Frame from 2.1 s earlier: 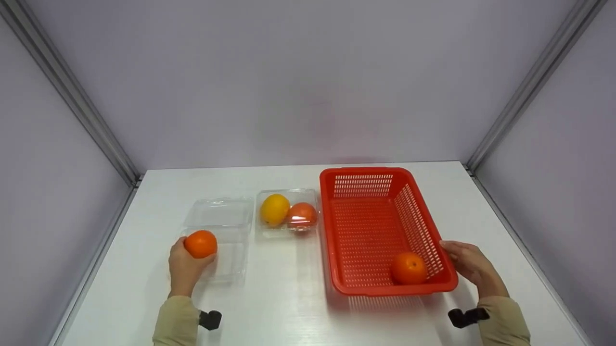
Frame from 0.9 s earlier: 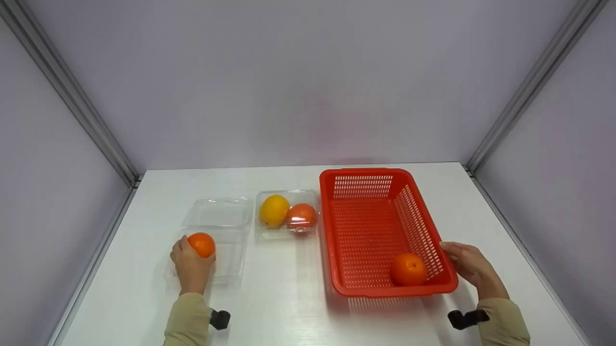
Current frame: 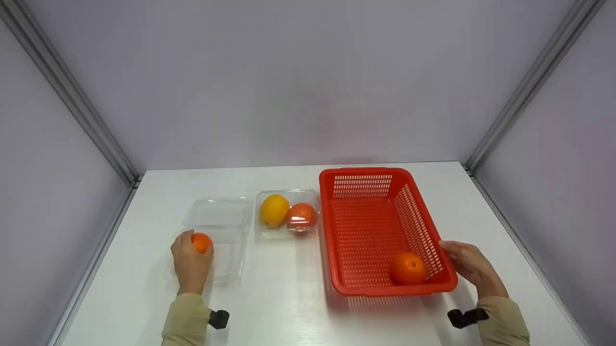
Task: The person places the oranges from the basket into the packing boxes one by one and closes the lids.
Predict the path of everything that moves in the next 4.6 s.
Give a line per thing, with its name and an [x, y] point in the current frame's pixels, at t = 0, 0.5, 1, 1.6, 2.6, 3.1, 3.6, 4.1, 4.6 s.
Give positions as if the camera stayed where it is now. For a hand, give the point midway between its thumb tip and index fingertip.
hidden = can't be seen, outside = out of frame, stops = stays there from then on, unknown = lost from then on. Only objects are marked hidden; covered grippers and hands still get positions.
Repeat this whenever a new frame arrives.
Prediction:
left hand: [204, 237] [214, 233] [223, 233] [234, 234] [250, 233] [261, 238] [272, 237] [282, 239] [293, 242]

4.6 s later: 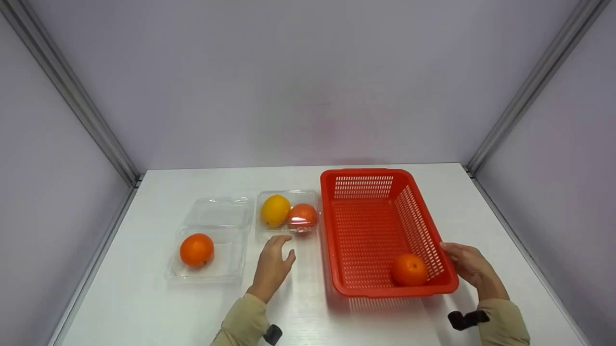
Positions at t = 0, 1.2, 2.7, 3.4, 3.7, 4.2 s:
left hand: [294, 242] [310, 240] [356, 254] [370, 258] [373, 258] [381, 255]

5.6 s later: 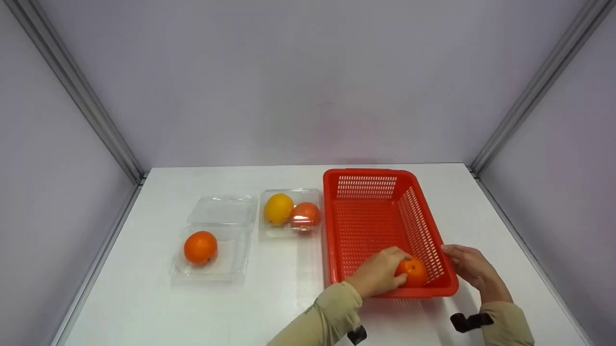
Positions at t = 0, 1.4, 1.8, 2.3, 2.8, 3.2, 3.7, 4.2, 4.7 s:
orange: [412, 272] [414, 270] [413, 269] [413, 270] [408, 266] [409, 262] [416, 262] [420, 264] [406, 256]
left hand: [408, 265] [415, 268] [412, 269] [412, 268] [408, 266] [410, 262] [417, 262] [421, 265] [408, 257]

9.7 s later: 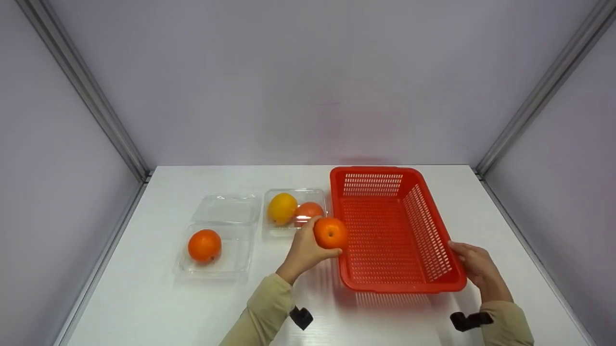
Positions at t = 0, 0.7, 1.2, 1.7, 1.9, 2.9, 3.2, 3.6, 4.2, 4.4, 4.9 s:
orange: [330, 234] [323, 232] [317, 235] [312, 234] [308, 233] [295, 234] [293, 234] [286, 231] [281, 231] [278, 230] [272, 232]
left hand: [333, 231] [328, 231] [322, 234] [315, 231] [312, 230] [299, 232] [297, 232] [289, 229] [284, 229] [281, 229] [276, 230]

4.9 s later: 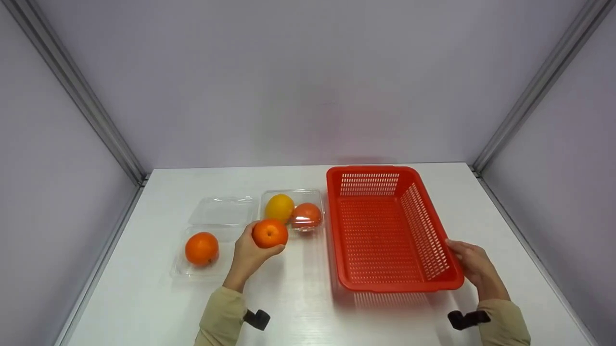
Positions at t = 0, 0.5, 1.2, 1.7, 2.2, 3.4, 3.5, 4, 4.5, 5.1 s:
orange: [269, 234] [261, 234] [250, 237] [243, 239] [238, 241] [230, 246] stops
left hand: [274, 231] [265, 231] [254, 235] [246, 237] [240, 239] [231, 244] stops

